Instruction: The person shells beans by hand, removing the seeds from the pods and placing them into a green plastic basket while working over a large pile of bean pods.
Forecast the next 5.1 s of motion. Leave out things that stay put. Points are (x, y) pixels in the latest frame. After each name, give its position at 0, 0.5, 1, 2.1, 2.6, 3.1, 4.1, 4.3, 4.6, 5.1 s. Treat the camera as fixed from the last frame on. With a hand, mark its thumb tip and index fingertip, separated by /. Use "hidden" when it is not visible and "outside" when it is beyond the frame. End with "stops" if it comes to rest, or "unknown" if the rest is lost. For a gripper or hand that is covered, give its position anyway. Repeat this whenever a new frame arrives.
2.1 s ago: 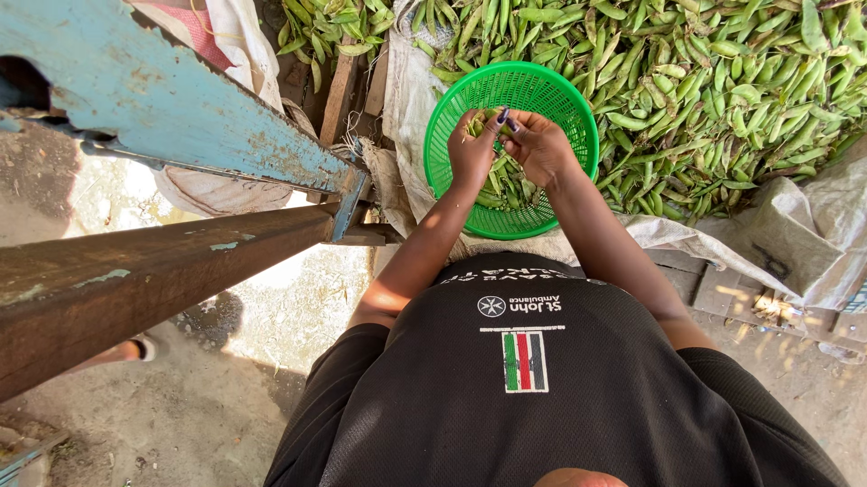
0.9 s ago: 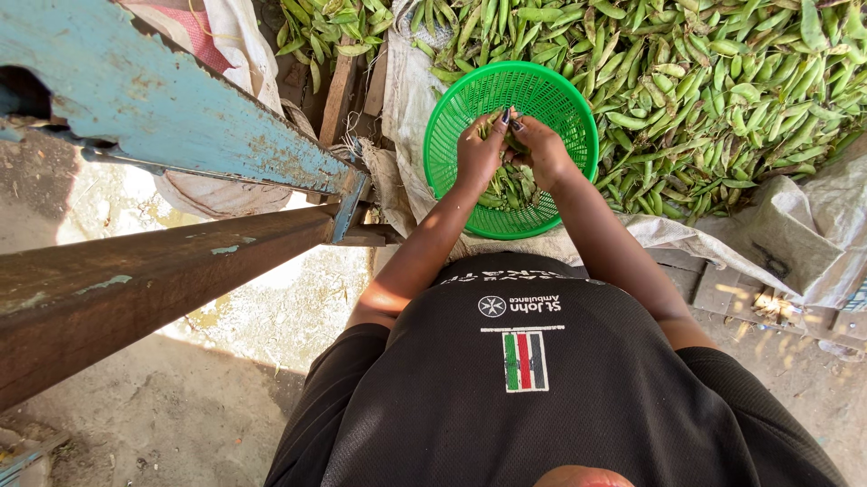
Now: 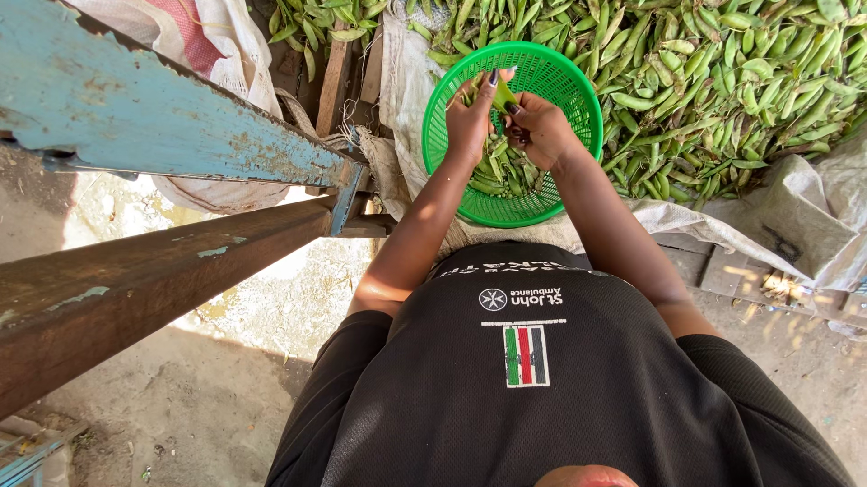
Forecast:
bunch of green bean pods: (470, 97) (466, 115) (461, 129) (485, 120) (496, 119) (488, 117) (487, 105) (490, 109) (500, 91) (466, 109)
green bean pod: (504, 95) (496, 111) hidden hidden hidden hidden hidden hidden hidden hidden
green bean pod: hidden hidden hidden (515, 135) (525, 115) (517, 114) (512, 118) (510, 122) (520, 86) hidden
left hand: (491, 80)/(491, 79) (483, 93)/(481, 85) (442, 87)/(454, 96) (513, 115)/(516, 110) (528, 122)/(520, 116) (505, 112)/(512, 111) (508, 104)/(505, 103) (513, 104)/(503, 96) (525, 90)/(515, 78) (453, 72)/(466, 67)
right hand: (512, 107)/(507, 108) (523, 110)/(512, 108) (510, 152)/(502, 140) (521, 128)/(504, 130) (527, 120)/(513, 116) (517, 118)/(510, 125) (509, 127)/(497, 109) (516, 121)/(503, 113) (524, 89)/(513, 84) (513, 110)/(508, 94)

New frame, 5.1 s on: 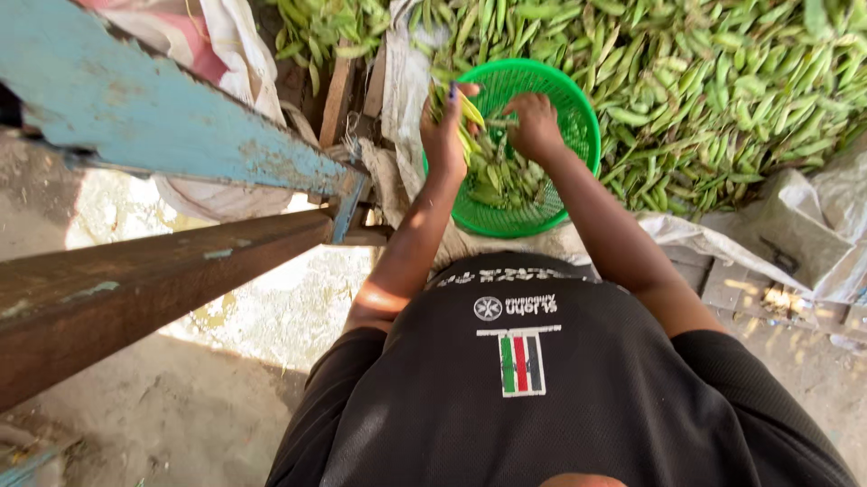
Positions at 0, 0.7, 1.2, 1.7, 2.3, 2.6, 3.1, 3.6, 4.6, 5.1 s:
bunch of green bean pods: (466, 124) (477, 170) (470, 138) (481, 132) (490, 133) (489, 143) (488, 131) (487, 122) (492, 125) (484, 129)
green bean pod: hidden (491, 111) (492, 125) (509, 130) (520, 133) (516, 132) (512, 119) (509, 116) (514, 124) (512, 128)
left hand: (453, 90)/(466, 85) (471, 131)/(477, 139) (485, 120)/(483, 120) (501, 121)/(496, 124) (511, 130)/(510, 123) (510, 131)/(513, 128) (508, 117)/(506, 115) (505, 115)/(504, 113) (511, 121)/(501, 119) (506, 125)/(508, 123)
right hand: (513, 125)/(507, 109) (507, 116)/(509, 108) (507, 130)/(513, 123) (513, 131)/(513, 138) (528, 126)/(511, 128) (518, 127)/(515, 136) (518, 113)/(501, 119) (516, 113)/(504, 119) (517, 129)/(504, 122) (516, 135)/(499, 127)

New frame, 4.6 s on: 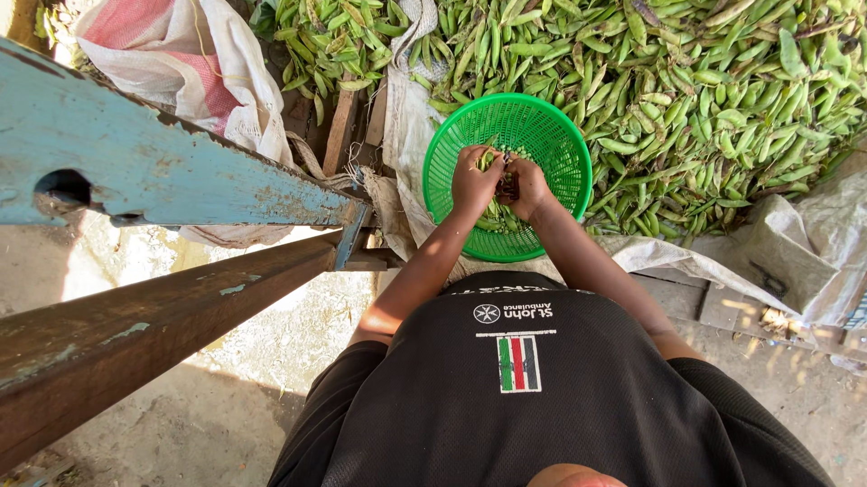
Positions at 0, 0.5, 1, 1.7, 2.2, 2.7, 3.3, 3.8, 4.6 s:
bunch of green bean pods: (485, 158) (478, 162) (464, 157) (479, 160) (477, 193) (484, 191) (476, 179) hidden hidden
green bean pod: (505, 158) (504, 161) (488, 162) (503, 165) hidden hidden hidden hidden hidden
left hand: (502, 155)/(494, 153) (498, 159)/(500, 157) (477, 148)/(476, 147) (493, 158)/(491, 155) (460, 161)/(470, 163) (472, 164)/(484, 166) (460, 149)/(467, 146) (412, 106)/(413, 100) (484, 160)/(488, 157)
right hand: (508, 163)/(496, 156) (507, 168)/(491, 161) (510, 180)/(503, 173) (505, 174)/(495, 169) (504, 171)/(502, 160) (488, 177)/(489, 161) (481, 152)/(471, 148) (477, 78)/(478, 73) (493, 170)/(490, 166)

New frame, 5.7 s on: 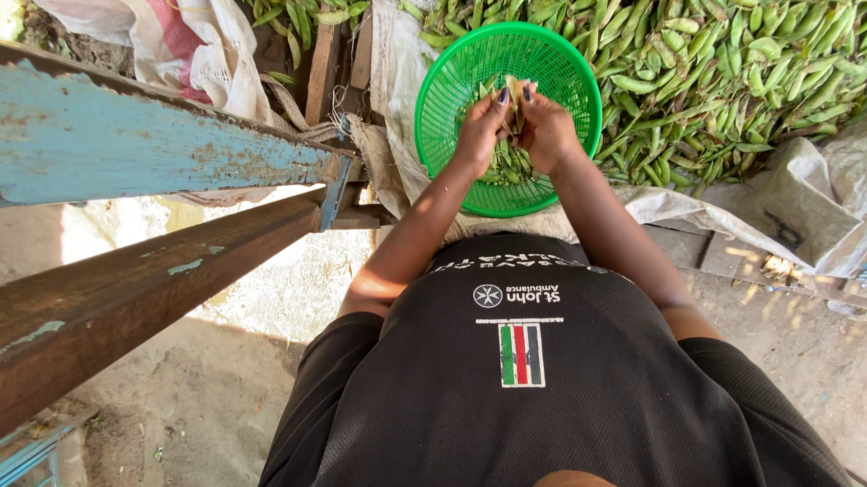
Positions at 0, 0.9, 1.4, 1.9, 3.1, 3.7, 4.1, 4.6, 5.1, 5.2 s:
pale green bean pod: (515, 103) (473, 93) hidden hidden hidden hidden hidden hidden hidden hidden
bunch of empty bean pods: hidden hidden (487, 104) (493, 102) (493, 97) (498, 90) (488, 86) (489, 93) (495, 99) (498, 103)
left hand: (504, 97)/(520, 93) (459, 75)/(468, 73) (496, 104)/(495, 94) (503, 98)/(505, 93) (508, 97)/(510, 89) (492, 73)/(499, 73) (503, 82)/(502, 79) (504, 89)/(503, 89) (507, 90)/(506, 95) (511, 94)/(508, 97)
right hand: (527, 97)/(512, 98) (525, 131)/(537, 121) (515, 112)/(519, 111) (514, 101)/(513, 106) (515, 93)/(512, 100) (517, 108)/(506, 97) (509, 105)/(511, 102) (517, 105)/(508, 113) (519, 101)/(513, 108) (522, 100)/(514, 103)

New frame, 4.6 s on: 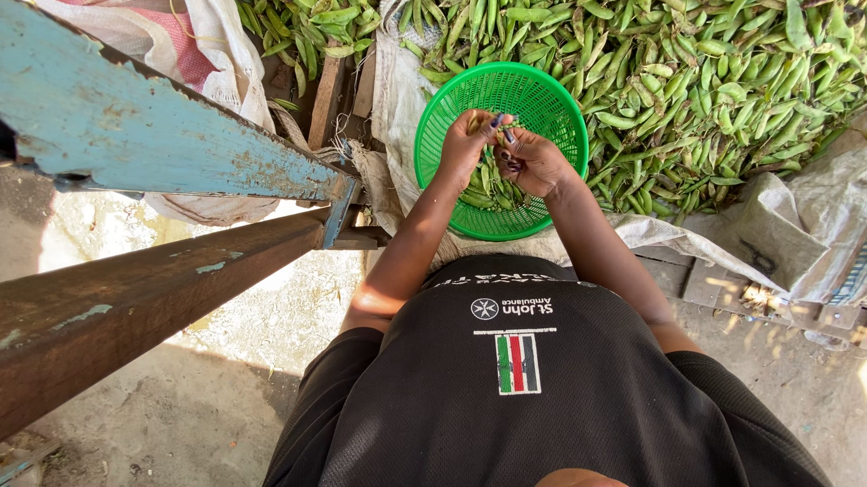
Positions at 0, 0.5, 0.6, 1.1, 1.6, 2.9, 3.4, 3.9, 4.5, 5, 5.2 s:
bunch of empty bean pods: (480, 124) (485, 130) (488, 134) (505, 133) (488, 124) (475, 121) (483, 134) (453, 82) hidden hidden hidden
green bean pod: hidden hidden hidden hidden hidden hidden hidden hidden (476, 137) (469, 139) (485, 119)
left hand: (493, 121)/(493, 121) (496, 122)/(496, 127) (500, 126)/(497, 129) (517, 143)/(507, 126) (496, 126)/(496, 118) (487, 115)/(484, 117) (476, 121)/(490, 126) (395, 88)/(401, 86) (474, 153)/(456, 146) (473, 146)/(457, 136) (477, 121)/(476, 113)
right hand: (506, 136)/(498, 142) (507, 133)/(502, 139) (510, 132)/(503, 134) (523, 136)/(513, 131) (505, 136)/(496, 141) (504, 132)/(514, 126) (490, 127)/(493, 118) (483, 63)/(460, 70) (496, 142)/(502, 129) (473, 143)/(479, 131) (481, 137)/(490, 122)

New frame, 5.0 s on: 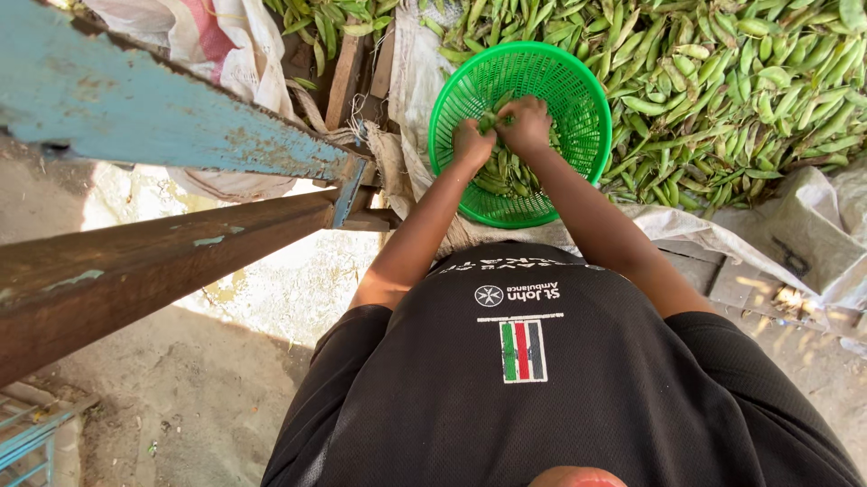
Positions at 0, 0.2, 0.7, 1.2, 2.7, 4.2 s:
green bean pod: (493, 122) (510, 102) (527, 111) (524, 115) (514, 111) (476, 153)
left hand: (497, 129)/(481, 119) (501, 103)/(501, 95) (520, 108)/(529, 105) (521, 100)/(535, 96) (507, 84)/(522, 82) (478, 116)/(480, 118)
right hand: (498, 127)/(504, 114) (506, 120)/(515, 104) (528, 118)/(517, 120) (536, 101)/(521, 110) (517, 111)/(508, 111) (483, 143)/(485, 120)

